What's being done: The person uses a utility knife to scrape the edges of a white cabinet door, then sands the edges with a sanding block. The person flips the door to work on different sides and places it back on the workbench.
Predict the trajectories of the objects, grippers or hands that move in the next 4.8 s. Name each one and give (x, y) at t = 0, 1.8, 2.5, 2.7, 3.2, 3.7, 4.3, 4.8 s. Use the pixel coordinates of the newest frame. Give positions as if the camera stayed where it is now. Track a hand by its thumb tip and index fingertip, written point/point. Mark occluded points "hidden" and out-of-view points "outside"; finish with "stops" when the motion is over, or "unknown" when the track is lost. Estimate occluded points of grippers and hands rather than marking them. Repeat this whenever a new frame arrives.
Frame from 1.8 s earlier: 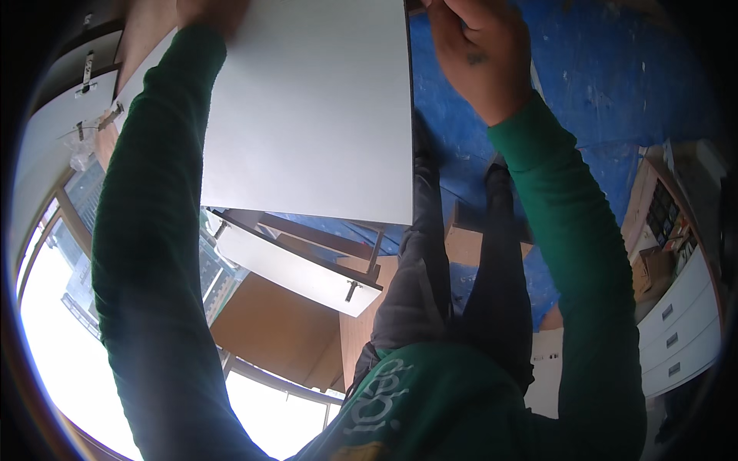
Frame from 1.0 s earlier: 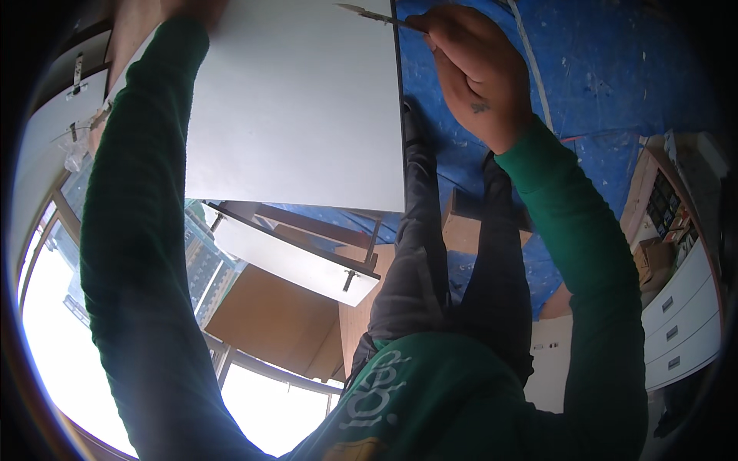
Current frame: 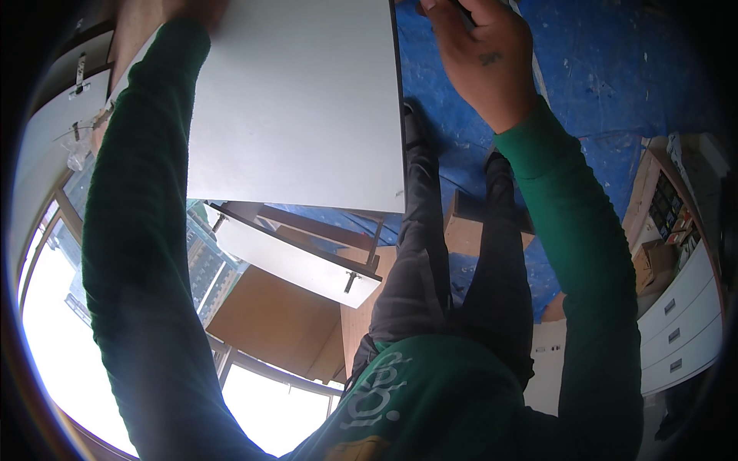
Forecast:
steel ruler scraper with taped blade tip: (417, 5) (416, 246) (419, 121) (415, 209) (444, 202) (417, 228) (489, 119) outside
right hand: (439, 2)/outside (446, 233)/(422, 225) (448, 126)/(427, 110) (449, 201)/(427, 186) (456, 191)/(448, 180) (397, 210)/(416, 212) (470, 134)/(474, 130) outside/(443, 0)

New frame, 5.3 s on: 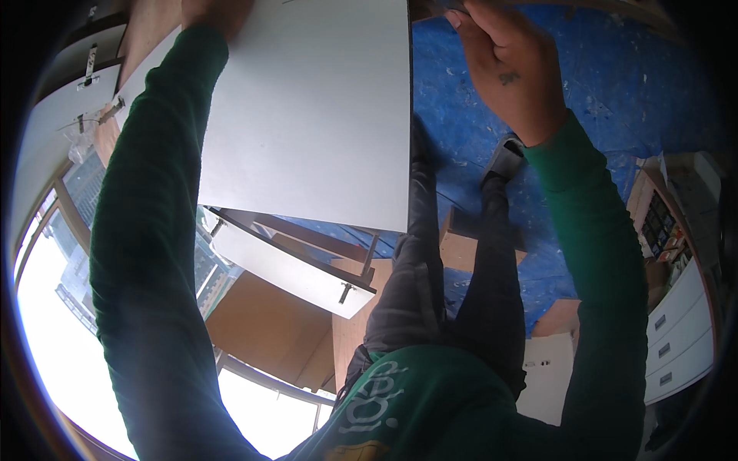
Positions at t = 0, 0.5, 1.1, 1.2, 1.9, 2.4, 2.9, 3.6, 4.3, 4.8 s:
steel ruler scraper with taped blade tip: (441, 7) (445, 20) (442, 4) (438, 5) (436, 17) (437, 10) (421, 31) (423, 79) (418, 108) (420, 245)
right hand: (456, 18)/(455, 15) (465, 51)/(466, 46) (482, 16)/(486, 15) outside (435, 35)/(442, 36) (450, 28)/(454, 33) (446, 61)/(439, 54) (444, 98)/(436, 85) (385, 132)/(407, 131) (408, 258)/(426, 234)

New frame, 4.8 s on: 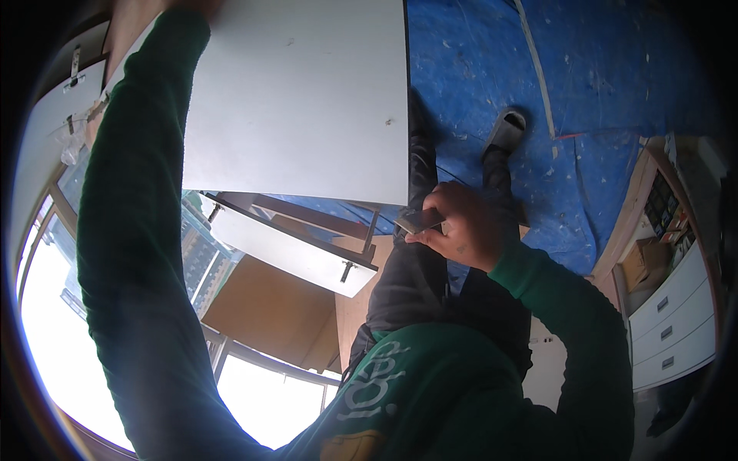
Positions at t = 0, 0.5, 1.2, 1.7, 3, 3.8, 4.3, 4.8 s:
steel ruler scraper with taped blade tip: (422, 219) outside (428, 152) (458, 144) (471, 164) (397, 178) (420, 27) outside
right hand: (410, 233)/(429, 207) (468, 0)/(482, 1) (449, 159)/(443, 141) (437, 153)/(451, 164) (449, 173)/(441, 157) (399, 187)/(433, 169) (410, 41)/(454, 48) outside

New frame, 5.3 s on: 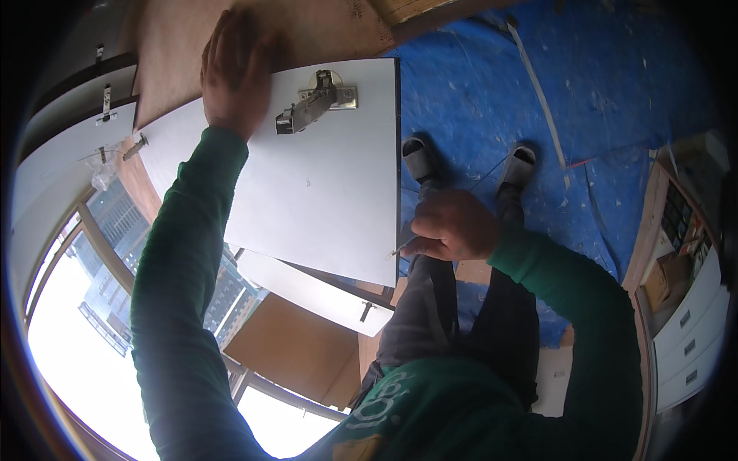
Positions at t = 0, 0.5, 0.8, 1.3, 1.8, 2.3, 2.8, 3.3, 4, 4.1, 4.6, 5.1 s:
steel ruler scraper with taped blade tip: (404, 247) (415, 22) (447, 68) (398, 221) (404, 58) (395, 188) (410, 49) (402, 63) (403, 57) (403, 26) (401, 155) (418, 87)
left hand: (256, 44)/(269, 32) (269, 41)/(244, 13) (269, 42)/(244, 14) (269, 41)/(246, 15) (271, 44)/(257, 18) (273, 46)/(249, 15) stops
right hand: (405, 256)/(430, 237) (411, 30)/(408, 48) (442, 31)/(412, 52) (399, 230)/(424, 211) (388, 73)/(411, 69) (403, 191)/(437, 184) (400, 70)/(436, 77) (391, 80)/(426, 81) (396, 65)/(428, 70) (398, 40)/(415, 45) (406, 162)/(448, 166) (412, 103)/(452, 110)

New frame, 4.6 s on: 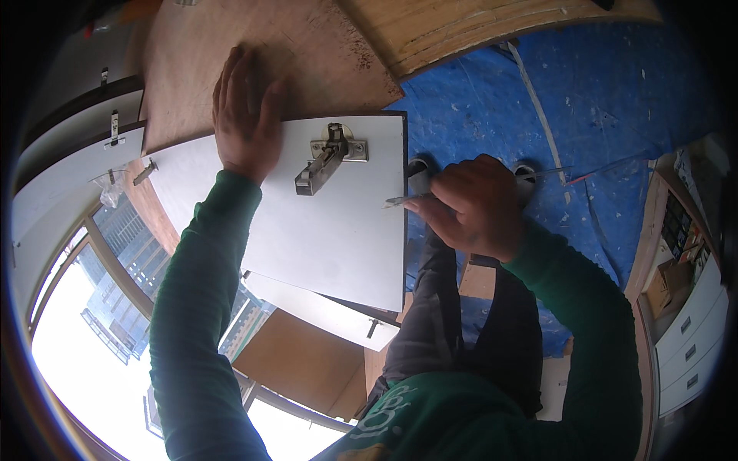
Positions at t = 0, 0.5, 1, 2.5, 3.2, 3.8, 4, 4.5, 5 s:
steel ruler scraper with taped blade tip: (406, 199) (423, 136) (411, 107) (469, 142) (469, 156) (462, 155) (428, 118) (406, 121) (419, 120)
left hand: (277, 86)/(251, 52) (276, 84)/(251, 51) (274, 83)/(251, 52) (280, 91)/(262, 56) (266, 89)/(276, 78) (271, 79)/(257, 48) (270, 82)/(255, 49) (275, 82)/(249, 50) (271, 76)/(260, 50)
right hand: (411, 206)/(450, 208) (417, 152)/(454, 157) (398, 120)/(418, 119) (456, 166)/(471, 158) (468, 144)/(471, 169) (449, 137)/(439, 147) (429, 139)/(425, 134) (425, 139)/(417, 129) (424, 141)/(418, 133)

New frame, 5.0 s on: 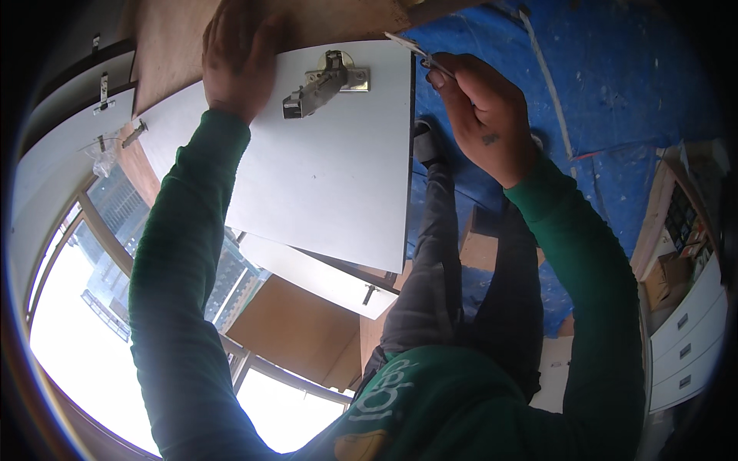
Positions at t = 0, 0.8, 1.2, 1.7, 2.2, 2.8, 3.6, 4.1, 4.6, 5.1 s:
steel ruler scraper with taped blade tip: (429, 59) (420, 197) (443, 135) (425, 211) (428, 123) (429, 166) (497, 267) (422, 279) (442, 201) (449, 252)
right hand: (434, 82)/(427, 72) (429, 195)/(415, 180) (452, 152)/(441, 130) (454, 217)/(442, 198) (449, 149)/(441, 125) (436, 187)/(440, 152) (424, 305)/(423, 281) (406, 276)/(413, 275) (412, 201)/(424, 210) (438, 262)/(445, 258)

